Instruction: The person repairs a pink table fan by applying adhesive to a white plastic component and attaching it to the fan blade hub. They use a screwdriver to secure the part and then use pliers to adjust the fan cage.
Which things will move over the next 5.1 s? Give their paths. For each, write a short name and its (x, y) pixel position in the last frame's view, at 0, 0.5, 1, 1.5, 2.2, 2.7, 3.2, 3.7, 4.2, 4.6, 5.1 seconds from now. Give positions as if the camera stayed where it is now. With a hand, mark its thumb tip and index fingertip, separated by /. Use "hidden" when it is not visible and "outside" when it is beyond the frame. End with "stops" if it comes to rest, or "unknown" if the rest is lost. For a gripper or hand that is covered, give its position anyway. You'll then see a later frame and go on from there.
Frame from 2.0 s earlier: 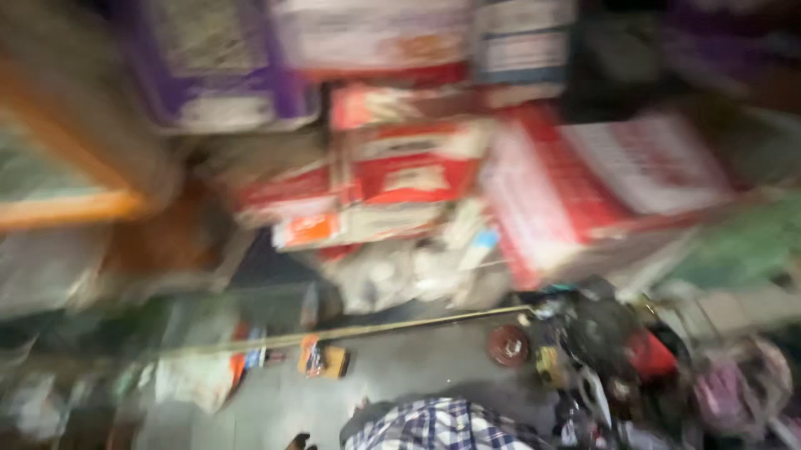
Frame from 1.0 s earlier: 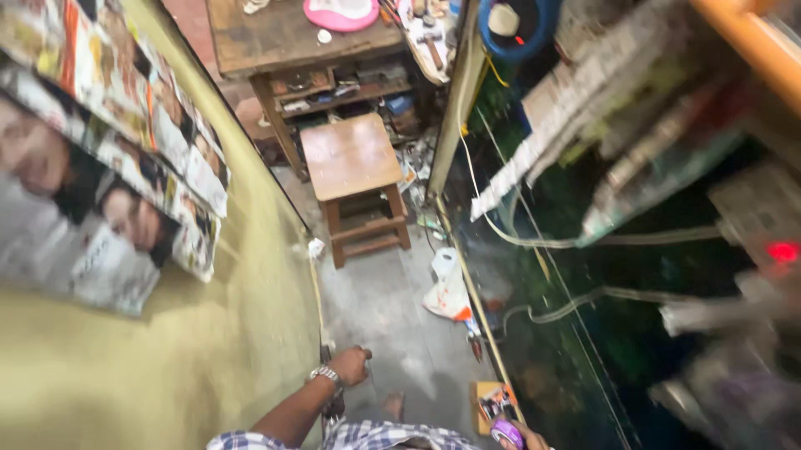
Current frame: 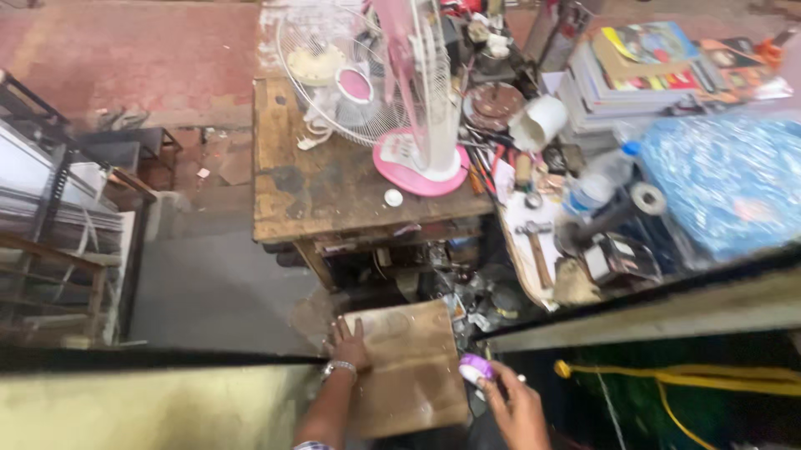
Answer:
purple tape cover ring: (476, 366) (413, 324) (575, 220) (550, 266) (509, 370) (394, 291) (383, 221) (392, 228) (391, 237) stops
white tape spool: (471, 373) (496, 339) (523, 303) (551, 265) hidden hidden (382, 233) (389, 238) (385, 246) hidden hidden
wooden stool: (400, 369) (392, 397) (419, 330) hidden hidden hidden hidden hidden hidden hidden hidden
left hand: (370, 358)/(354, 313) (370, 400)/(350, 349) (354, 377)/(336, 339) (356, 363)/(344, 335) (359, 324)/(370, 307) (355, 273)/(362, 265) (368, 225)/(374, 217) (380, 237)/(379, 223) (381, 239)/(383, 228) (385, 245)/(385, 222) (387, 250)/(386, 235)
right hand: (482, 382)/(489, 365) (435, 333)/(434, 314) (580, 254)/(583, 230) (572, 260)/(545, 245) (505, 355)/(511, 339) (405, 311)/(406, 285) (396, 238)/(390, 226) (396, 242)/(403, 231) (388, 258)/(399, 241) stops

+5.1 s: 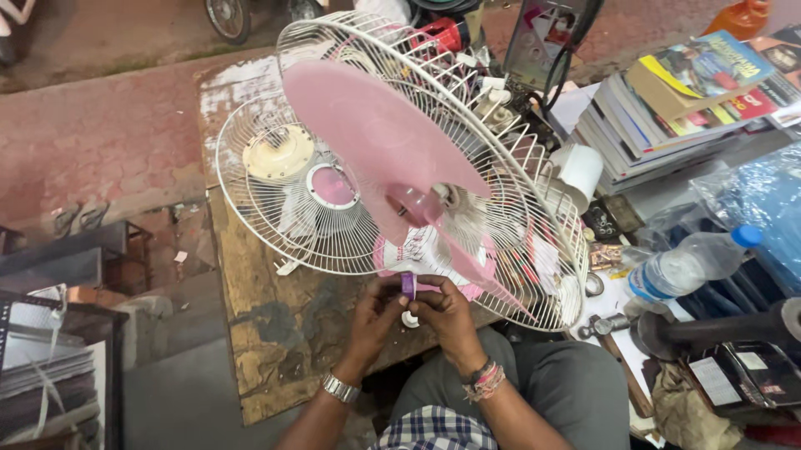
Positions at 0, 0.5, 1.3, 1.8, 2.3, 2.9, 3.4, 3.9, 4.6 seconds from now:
purple tape cover ring: (408, 286) (401, 297) (400, 312) (381, 305) (366, 318) (358, 320) hidden hidden hidden
white tape spool: hidden hidden (402, 310) (403, 308) (431, 269) (427, 270) (431, 278) (427, 282) (424, 275)
left hand: (404, 300)/(402, 282) (396, 307)/(391, 285) (393, 307)/(399, 289) (378, 301)/(386, 293) (364, 313)/(361, 289) (435, 293)/(416, 255) (418, 283)/(422, 266) (409, 277)/(411, 271) (420, 291)/(423, 268)
right hand: (412, 307)/(417, 280) (411, 310)/(415, 288) (409, 320)/(407, 294) (411, 317)/(411, 292) (437, 291)/(448, 266) (435, 294)/(444, 275) (435, 296)/(438, 276) (431, 295)/(439, 275) (436, 298)/(443, 270)

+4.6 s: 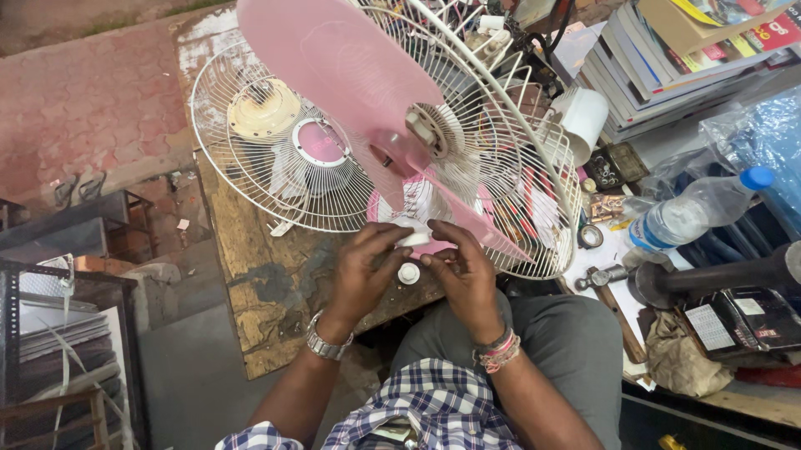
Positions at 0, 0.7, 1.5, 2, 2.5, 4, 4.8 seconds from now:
left hand: (410, 253)/(412, 230) (411, 252)/(411, 226) (428, 270)/(412, 232) (407, 250)/(406, 230) (424, 271)/(419, 243) (415, 260)/(406, 236) (423, 262)/(411, 232)

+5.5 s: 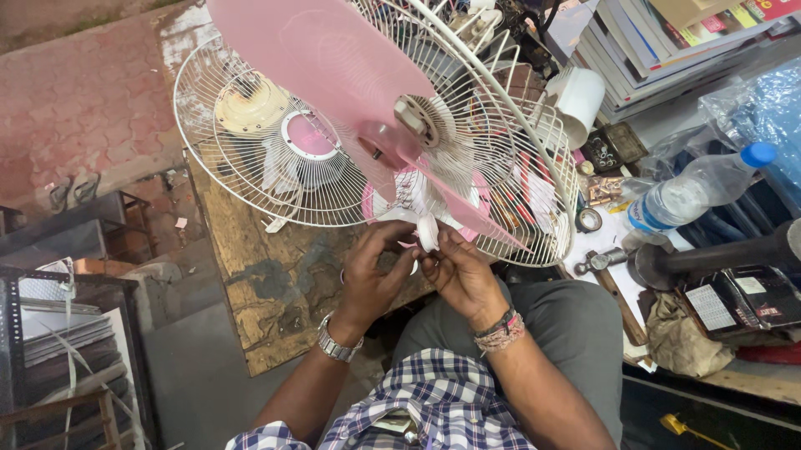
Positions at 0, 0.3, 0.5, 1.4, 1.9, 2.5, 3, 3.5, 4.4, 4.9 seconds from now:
left hand: (417, 250)/(410, 225) (425, 253)/(413, 212) (430, 258)/(417, 212) (420, 256)/(419, 219) (423, 255)/(411, 209) (425, 252)/(411, 208) (424, 254)/(415, 209) (425, 253)/(413, 209) (425, 261)/(405, 202) (423, 253)/(413, 210)
right hand: (446, 234)/(428, 222) (445, 235)/(429, 226) (442, 238)/(424, 231) (432, 248)/(426, 232) (433, 250)/(430, 226) (435, 248)/(441, 229) (436, 253)/(436, 233) (438, 255)/(438, 242) (435, 254)/(442, 227) (429, 254)/(438, 237)

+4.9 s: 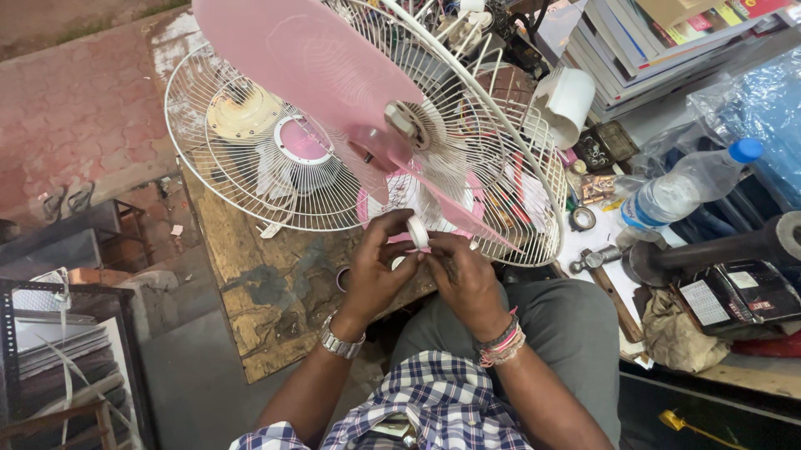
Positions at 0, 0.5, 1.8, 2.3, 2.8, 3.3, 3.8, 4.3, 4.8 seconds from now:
left hand: (420, 256)/(409, 214) (420, 254)/(414, 213) (423, 258)/(411, 216) (427, 261)/(416, 225) (427, 260)/(414, 226) (429, 262)/(420, 227) (426, 261)/(410, 218) (421, 263)/(401, 213) (422, 263)/(402, 215)
right hand: (425, 257)/(434, 240) (432, 252)/(439, 232) (434, 257)/(433, 245) (437, 250)/(442, 237) (439, 249)/(440, 236) (441, 249)/(443, 234) (440, 250)/(436, 232) (433, 256)/(429, 235) (432, 258)/(428, 237)

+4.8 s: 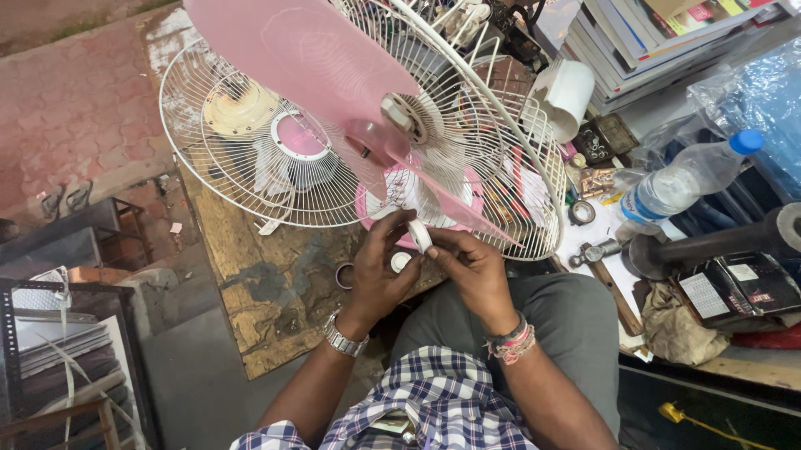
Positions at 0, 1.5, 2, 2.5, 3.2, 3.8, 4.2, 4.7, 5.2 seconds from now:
white tape spool: (419, 235) (397, 228) (404, 235) (406, 234) (408, 238) (407, 237) (399, 239) (408, 238) (410, 243)
small green screwdriver: hidden hidden hidden hidden hidden hidden hidden (596, 186) (491, 286)
left hand: (422, 258)/(402, 210) (404, 247)/(388, 210) (409, 253)/(395, 219) (411, 252)/(399, 220) (412, 254)/(400, 222) (412, 254)/(400, 222) (405, 257)/(393, 224) (412, 258)/(399, 220) (415, 264)/(405, 225)
right hand: (432, 253)/(428, 232) (444, 332)/(434, 322) (590, 185)/(595, 179) (537, 196)/(551, 186) (519, 207)/(522, 202) (572, 196)/(576, 190) (573, 186)/(576, 185) (592, 192)/(608, 183) (501, 280)/(501, 267)

